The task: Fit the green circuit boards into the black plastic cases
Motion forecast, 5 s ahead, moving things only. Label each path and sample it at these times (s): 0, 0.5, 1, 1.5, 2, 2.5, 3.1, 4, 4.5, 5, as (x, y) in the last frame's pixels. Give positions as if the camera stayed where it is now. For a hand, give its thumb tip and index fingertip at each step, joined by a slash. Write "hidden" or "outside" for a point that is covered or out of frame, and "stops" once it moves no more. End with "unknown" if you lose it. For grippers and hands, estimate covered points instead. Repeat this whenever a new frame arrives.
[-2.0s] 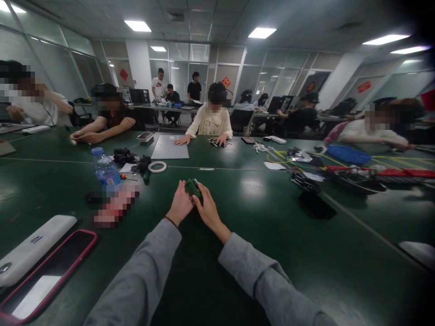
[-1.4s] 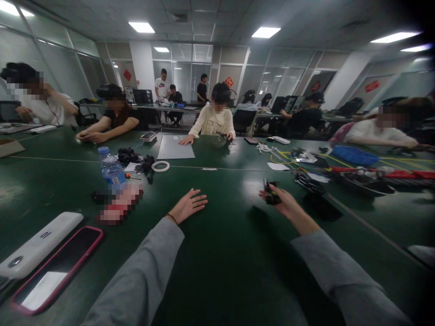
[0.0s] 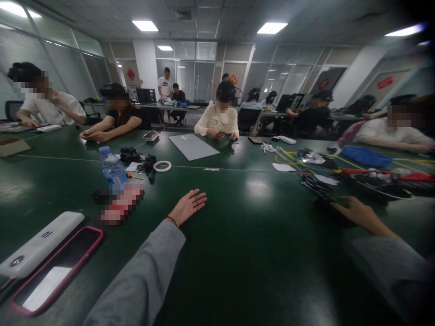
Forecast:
black plastic case: hidden hidden (321, 206) (209, 205) (210, 204) (211, 204) (211, 204) (214, 207) stops

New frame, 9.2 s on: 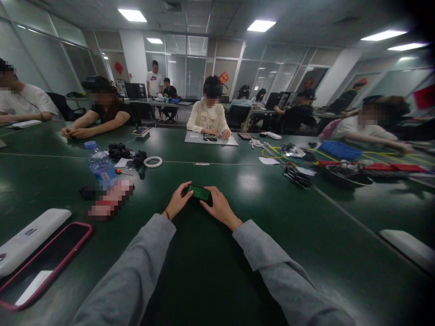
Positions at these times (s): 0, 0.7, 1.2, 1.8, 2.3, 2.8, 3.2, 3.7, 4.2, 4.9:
green circuit board with small screen: (200, 193) (199, 194) (199, 193) (198, 194) (197, 194) (198, 194) (199, 192) (193, 194) (188, 197) (188, 195)
black plastic case: (200, 196) (200, 197) (200, 197) (199, 197) (198, 197) (199, 196) (200, 195) (197, 190) (191, 192) (196, 191)
left hand: (193, 191)/(192, 182) (191, 188)/(192, 182) (190, 188)/(192, 183) (188, 187)/(192, 183) (186, 185)/(191, 182) (189, 187)/(191, 183) (189, 187)/(191, 183) (184, 182)/(197, 188) stops
right hand: (203, 201)/(205, 189) (201, 204)/(203, 189) (201, 204)/(203, 188) (201, 203)/(202, 189) (201, 207)/(203, 193) (205, 204)/(203, 191) (205, 203)/(203, 189) (206, 203)/(197, 191) (193, 211)/(193, 192) (196, 203)/(200, 185)

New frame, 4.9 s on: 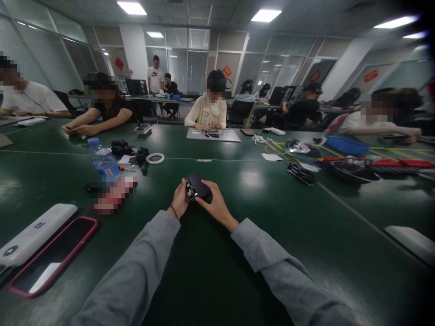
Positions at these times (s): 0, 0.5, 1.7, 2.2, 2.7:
black plastic case: (199, 187) (206, 185) (244, 181) (268, 185) (306, 191)
right hand: (199, 199)/(203, 181) (213, 186)/(213, 180) (238, 187)/(245, 178) unknown

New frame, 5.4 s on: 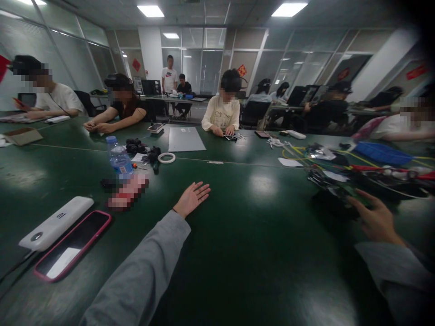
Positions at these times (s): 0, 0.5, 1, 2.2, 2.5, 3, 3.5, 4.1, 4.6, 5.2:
green circuit board with small screen: hidden hidden (303, 191) (204, 193) stops
black plastic case: (336, 206) (315, 199) (303, 195) (207, 194) (199, 194) stops

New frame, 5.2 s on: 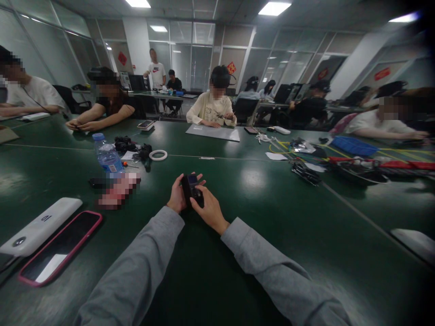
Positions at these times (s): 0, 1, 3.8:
black plastic case: (192, 191) (198, 184) (335, 204)
right hand: (193, 199)/(195, 188) (201, 194)/(205, 180) (317, 193)/(350, 191)

